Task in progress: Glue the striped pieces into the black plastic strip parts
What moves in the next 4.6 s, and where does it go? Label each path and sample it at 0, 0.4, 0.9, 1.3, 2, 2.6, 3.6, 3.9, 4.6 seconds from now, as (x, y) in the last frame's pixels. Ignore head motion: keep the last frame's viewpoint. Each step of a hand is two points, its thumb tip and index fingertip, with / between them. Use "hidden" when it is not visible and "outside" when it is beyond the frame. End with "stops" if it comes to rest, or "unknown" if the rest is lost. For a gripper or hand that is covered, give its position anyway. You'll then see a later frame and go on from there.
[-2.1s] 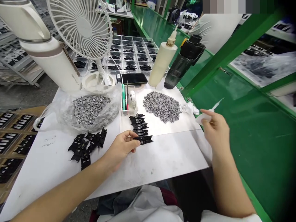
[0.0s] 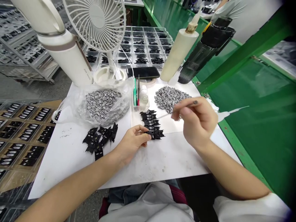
thin metal pick tool: (177, 110) (146, 91) (144, 95) stops
black plastic strip part: (155, 134) (155, 135) (158, 139) (160, 139) (161, 138) (160, 140) (157, 131) (157, 135) (153, 134)
left hand: (153, 136)/(147, 132) (153, 136)/(148, 132) (155, 142)/(152, 136) (157, 142)/(152, 136) (160, 141)/(156, 135) (159, 141)/(160, 135) (155, 144)/(165, 135) (159, 147)/(160, 120) (157, 145)/(157, 118)
right hand: (182, 108)/(176, 109) (156, 85)/(152, 76) (106, 109)/(104, 111) (105, 104)/(104, 104) (109, 104)/(107, 105) (112, 95)/(109, 95) (159, 123)/(160, 126) (160, 124)/(158, 126) (165, 117)/(156, 112)

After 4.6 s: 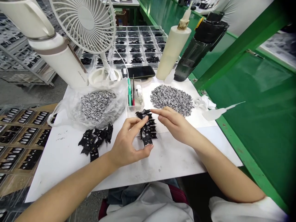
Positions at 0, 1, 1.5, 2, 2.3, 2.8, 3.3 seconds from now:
black plastic strip part: (146, 134) (145, 130) (145, 130) (146, 131) (149, 133) (156, 153) (156, 145)
small striped oval piece: hidden (147, 128) (144, 131) (145, 133) (147, 133) (156, 150) (154, 143)
left hand: (151, 144)/(149, 117) (150, 140)/(144, 118) (150, 141)/(143, 120) (151, 143)/(144, 123) (151, 147)/(145, 120) (155, 171)/(159, 130) (149, 155)/(154, 160)
right hand: (159, 116)/(150, 111) (152, 129)/(149, 128) (149, 131)/(149, 129) (149, 132)/(151, 127) (155, 129)/(156, 124) (167, 152)/(155, 145) (162, 147)/(153, 142)

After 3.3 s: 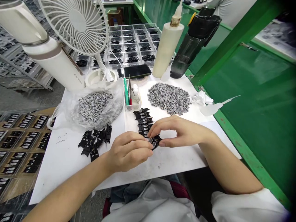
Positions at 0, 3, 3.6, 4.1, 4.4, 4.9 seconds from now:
small translucent glue bottle: (210, 109) (231, 114) (177, 131) (174, 132) stops
black plastic strip part: (154, 142) (145, 131) (146, 133) stops
left hand: (147, 152)/(151, 157) (140, 129)/(138, 126) stops
right hand: (159, 144)/(151, 139) (205, 108)/(206, 100) (164, 129)/(159, 129) (160, 131)/(156, 130) stops

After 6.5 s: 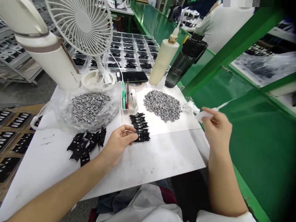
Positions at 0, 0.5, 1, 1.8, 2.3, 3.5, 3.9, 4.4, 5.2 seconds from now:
thin metal pick tool: (132, 99) (132, 99) (141, 89) (153, 127) (153, 127) (133, 97) stops
black plastic strip part: (142, 137) (143, 137) (140, 136) (140, 136) (140, 135) (139, 134) (145, 133) (146, 134) (142, 148)
left hand: (138, 134)/(134, 132) (139, 134)/(135, 131) (137, 133)/(134, 130) (137, 133)/(134, 129) (137, 133)/(134, 130) (137, 132)/(134, 129) (141, 136)/(138, 131) (139, 139)/(142, 130) (114, 125)/(111, 126)
right hand: (202, 117)/(205, 107) (196, 116)/(189, 115) (142, 86)/(138, 89) (157, 125)/(149, 127) (155, 125)/(147, 127) (144, 112)/(144, 119) (148, 130)/(149, 131) (153, 137)/(149, 129) (150, 135)/(153, 135)

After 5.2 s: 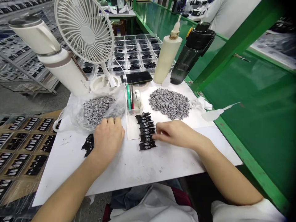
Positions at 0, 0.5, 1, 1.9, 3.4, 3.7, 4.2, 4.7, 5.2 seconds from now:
black plastic strip part: hidden hidden hidden (128, 131) (138, 129) (139, 129) (144, 132) (144, 136) (143, 139)
small striped oval piece: hidden hidden hidden hidden hidden (152, 119) (149, 128) (145, 137) hidden
left hand: (121, 126)/(119, 127) (121, 130)/(121, 131) (120, 135)/(121, 132) (132, 135)/(131, 119) (144, 136)/(139, 115) (147, 136)/(138, 116) (149, 141)/(144, 119) (149, 142)/(146, 123) (148, 142)/(146, 124)
right hand: (156, 134)/(160, 134) (168, 113)/(167, 114) (170, 112)/(169, 112) (162, 115)/(159, 114) (150, 119)/(148, 118) (156, 119)/(152, 118) (151, 130)/(149, 129) (148, 135)/(147, 136) (147, 137)/(145, 137)

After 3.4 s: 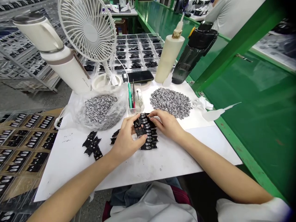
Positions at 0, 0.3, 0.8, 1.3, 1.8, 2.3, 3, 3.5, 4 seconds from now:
black plastic strip part: (139, 128) (140, 127) (145, 131) (146, 134) (144, 137) (144, 138) (150, 142) (153, 153) (157, 145)
small striped oval piece: hidden (153, 117) (150, 127) (147, 135) hidden hidden (149, 141) (152, 150) (155, 143)
left hand: (146, 134)/(140, 114) (148, 134)/(140, 114) (150, 140)/(145, 118) (150, 141)/(147, 121) (149, 141)/(148, 123) (149, 142)/(148, 125) (155, 155)/(152, 123) (153, 172)/(159, 133) (149, 151)/(153, 154)
right hand: (152, 118)/(149, 116) (157, 117)/(153, 117) (153, 129)/(150, 127) (149, 134)/(148, 134) (148, 135)/(147, 135) (149, 137)/(147, 137) (157, 133)/(156, 132) (162, 151)/(154, 144) (163, 148)/(157, 141)

